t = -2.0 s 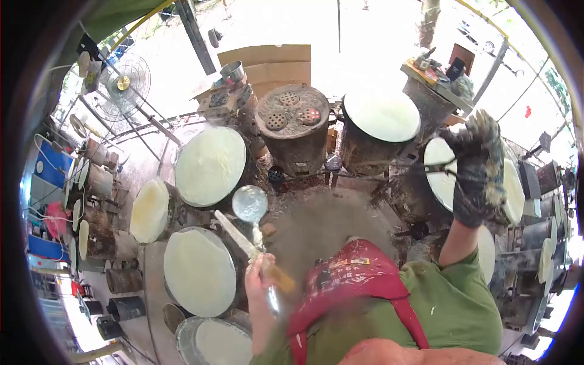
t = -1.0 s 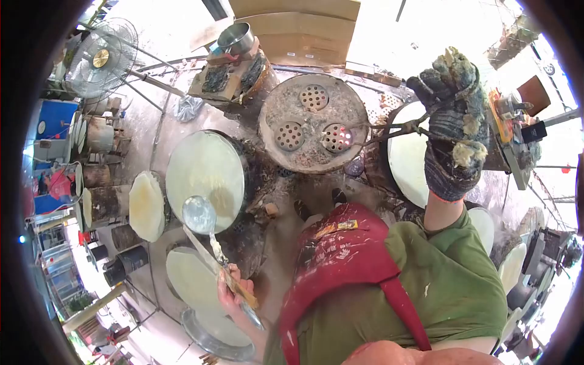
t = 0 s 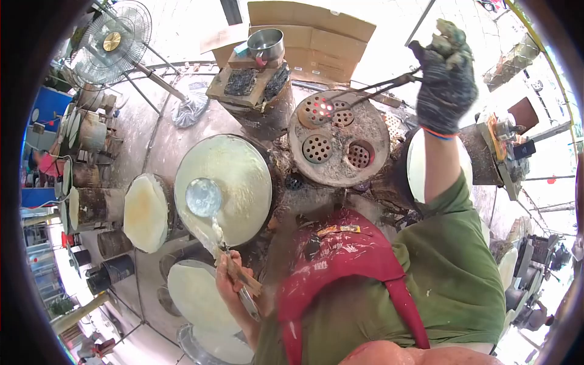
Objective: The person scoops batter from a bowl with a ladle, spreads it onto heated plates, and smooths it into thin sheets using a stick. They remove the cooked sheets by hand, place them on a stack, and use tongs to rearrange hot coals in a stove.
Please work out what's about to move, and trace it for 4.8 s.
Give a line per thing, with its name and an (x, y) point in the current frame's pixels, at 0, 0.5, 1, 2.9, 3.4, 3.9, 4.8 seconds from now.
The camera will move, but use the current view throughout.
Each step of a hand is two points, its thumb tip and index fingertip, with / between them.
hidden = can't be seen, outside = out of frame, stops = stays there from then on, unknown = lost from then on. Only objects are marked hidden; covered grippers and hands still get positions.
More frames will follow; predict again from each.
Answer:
metal ladle: (218, 233) (233, 219) (258, 222) (182, 350) (193, 291) (215, 261) (211, 230)
wooden spreading stick: (222, 258) (237, 246) (260, 246) (191, 358) (202, 309) (219, 281) (210, 254)
long iron tongs: (385, 87) (443, 134) (420, 137) (148, 331) (403, 105) (374, 61) (439, 127)
glowing honeycomb coal briquette: (316, 110) (305, 105) stops
honeycomb coal briquette: (341, 114) (341, 114) (341, 114) (341, 114) (341, 114) (332, 110) (361, 141)
left hand: (219, 256)/(234, 254) (232, 247)/(246, 244) (258, 254)/(274, 248) (198, 362)/(201, 357) (199, 317)/(208, 309) (220, 292)/(231, 283) (209, 262)/(222, 256)
right hand: (456, 52)/(448, 27) (493, 114)/(491, 95) (442, 133)/(449, 116) unknown

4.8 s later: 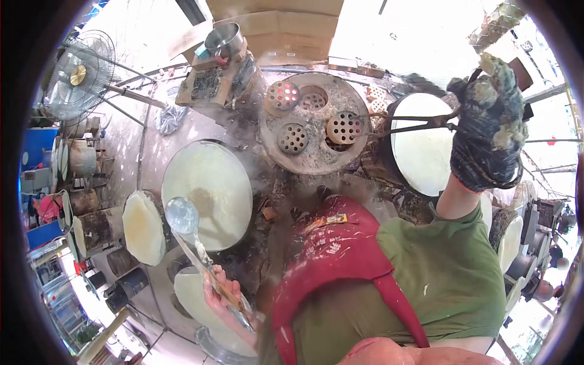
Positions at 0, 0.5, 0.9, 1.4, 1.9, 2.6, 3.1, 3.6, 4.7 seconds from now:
metal ladle: (201, 249) (202, 245) (203, 235) (203, 213) (202, 219) (200, 222) (195, 225) (192, 227) (198, 223)
wooden spreading stick: (204, 271) (205, 268) (207, 260) (204, 238) (203, 244) (201, 246) (199, 251) (197, 253) (203, 249)
long iron tongs: (422, 122) (407, 126) (374, 112) (386, 105) (380, 107) (383, 107) (411, 132) (371, 34) (331, 23)
honeycomb coal briquette: (344, 128) (340, 134) (337, 138) (338, 135) (338, 133) (339, 131) (339, 125) stops
pale honeycomb coal briquette: (312, 100) (312, 100) (312, 100) (312, 100) (312, 100) (312, 100) (312, 100) (312, 100) (308, 88)
left hand: (204, 279)/(216, 271) (204, 279)/(215, 269) (204, 267)/(218, 259) (200, 246)/(217, 240) (200, 251)/(215, 244) (198, 256)/(213, 248) (197, 257)/(210, 249) (195, 261)/(210, 252) (204, 260)/(217, 248)
right hand: (488, 93)/(496, 74) (476, 109)/(475, 85) (407, 110)/(404, 88) (447, 100)/(445, 79) (435, 100)/(435, 79) (437, 103)/(441, 82) (516, 116)/(523, 93) (432, 5)/outside (373, 1)/outside

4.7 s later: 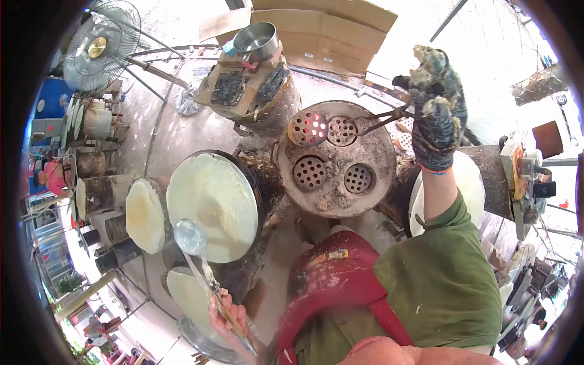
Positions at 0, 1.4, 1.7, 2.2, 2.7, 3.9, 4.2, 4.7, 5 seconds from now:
metal ladle: (207, 269) outside (196, 351) (181, 318) (199, 304) (192, 273) (191, 270) (195, 278) (197, 282)
wooden spreading stick: (209, 292) outside (205, 357) (188, 328) (206, 319) (195, 295) (193, 291) (199, 299) (196, 297)
long iron tongs: (388, 117) (122, 344) (126, 348) (251, 352) (334, 227) (438, 159) (429, 141) (373, 122) (377, 148)
pale honeycomb coal briquette: (341, 130) (148, 327) hidden hidden hidden hidden hidden hidden hidden
honeycomb coal briquette: (309, 172) (309, 172) (309, 172) (309, 172) (309, 172) (356, 126) (351, 129) (346, 131) (344, 129)
left hand: (209, 301)/(221, 295) outside (206, 359)/(208, 355) (188, 334)/(194, 328) (210, 331)/(215, 320) (194, 303)/(205, 298) (194, 303)/(203, 296) (200, 308)/(209, 299) (204, 307)/(214, 299)
right hand: (448, 109)/(441, 82) (101, 351)/(91, 340) outside/(103, 362) outside (433, 214)/(422, 148) (539, 152)/(541, 110) (507, 122)/(508, 87) (404, 93)/(419, 69) (451, 143)/(449, 82)

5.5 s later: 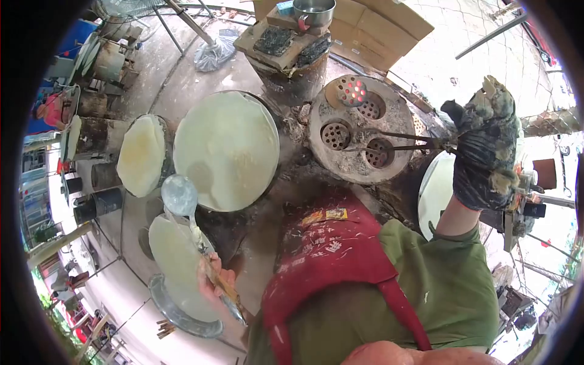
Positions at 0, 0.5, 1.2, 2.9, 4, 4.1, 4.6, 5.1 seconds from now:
metal ladle: (196, 233) (197, 245) (201, 266) (161, 315) (194, 258) (196, 257) (188, 242) (185, 243)
wooden spreading stick: (199, 255) (200, 267) (208, 288) (166, 322) (201, 282) (201, 283) (191, 266) (188, 265)
long iron tongs: (415, 142) (386, 126) (376, 127) (98, 322) (478, 77) (466, 72) (484, 110) (451, 118)
glowing honeycomb coal briquette: (348, 91) (348, 91) (348, 91) (348, 91) (348, 91) (362, 86) (362, 111) (353, 127)
left hand: (198, 264)/(211, 258) (201, 275)/(211, 267) (208, 297)/(216, 287) (171, 327)/(175, 322) (200, 290)/(212, 280) (199, 289)/(212, 279) (191, 280)/(206, 266) (190, 279)/(202, 266)
right hand: (502, 129)/(501, 92) (438, 103)/(433, 68) (417, 106)/(414, 69) unknown

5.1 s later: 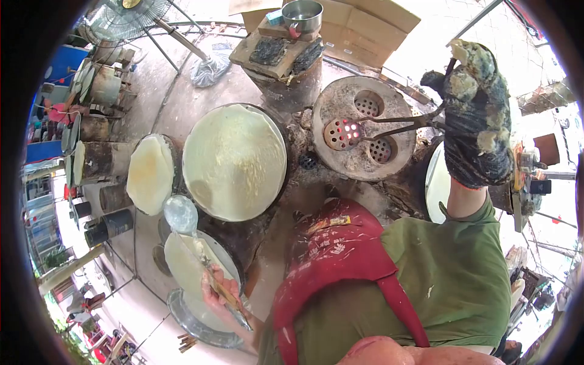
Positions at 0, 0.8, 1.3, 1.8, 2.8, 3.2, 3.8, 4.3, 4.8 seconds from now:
metal ladle: (199, 250) (205, 257) (212, 252) (208, 253) (204, 249) (215, 262) (293, 254) (366, 230) (441, 277)
wooden spreading stick: (203, 269) (210, 277) (217, 273) (212, 273) (199, 266) (207, 276) (284, 280) (351, 244) (431, 285)
long iron tongs: (409, 123) (380, 125) (401, 132) (390, 135) (385, 153) (383, 157) (379, 160) stops
thin round cooked sheet: (443, 181) (443, 181) (443, 181) (443, 181) (443, 181) (443, 181) (468, 195) (500, 256) (492, 306)
left hand: (205, 281)/(215, 269) (208, 286)/(221, 277) (214, 282)/(226, 272) (215, 282)/(222, 273) (199, 277)/(208, 267) (208, 284)/(220, 278) (278, 285)/(294, 279) (340, 254)/(350, 255) (424, 291)/(425, 292)
right hand: (481, 108)/(476, 54) (408, 132)/(414, 85) (458, 128)/(457, 95) (454, 127)/(460, 87) (350, 212)/(346, 205) (366, 216)/(368, 208) (468, 144)/(475, 151) (525, 256)/(526, 251) (498, 292)/(504, 287)

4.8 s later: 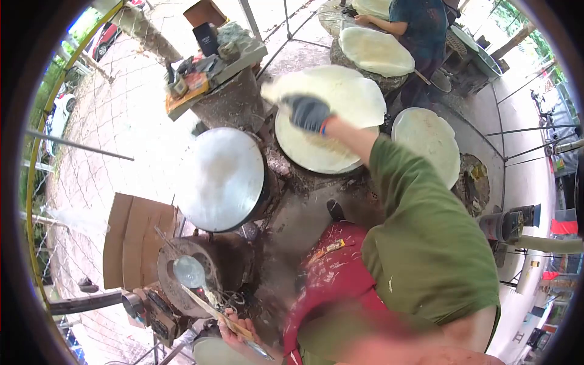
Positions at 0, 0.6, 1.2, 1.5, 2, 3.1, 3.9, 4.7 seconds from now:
metal ladle: (213, 298) (255, 188) (236, 152) (277, 128) (395, 116) (291, 155) (333, 272) outside
wooden spreading stick: (215, 312) (256, 205) (231, 167) (271, 138) (395, 125) (288, 169) (349, 287) outside
thin round cooked sheet: (324, 99) (332, 115) (337, 106) (413, 87) (432, 145) (444, 50) (379, 43) hidden
thin round cooked sheet: (321, 141) (328, 131) (330, 115) (397, 98) (423, 151) (440, 61) (377, 46) hidden
thin round cooked sheet: (427, 148) (427, 148) (427, 148) (427, 148) hidden (445, 56) (380, 46) hidden
left hand: (217, 321)/(227, 311) (256, 218)/(272, 209) (228, 174)/(241, 174) (268, 144)/(279, 148) (395, 129)/(399, 134) (286, 175)/(302, 173) (354, 293)/(356, 281) outside
right hand: (289, 112)/(282, 101) (357, 100)/(366, 86) (354, 81)/(354, 73) (455, 97)/(453, 89) (462, 161)/(472, 154) (447, 27)/(445, 19) (372, 65)/(368, 57) outside

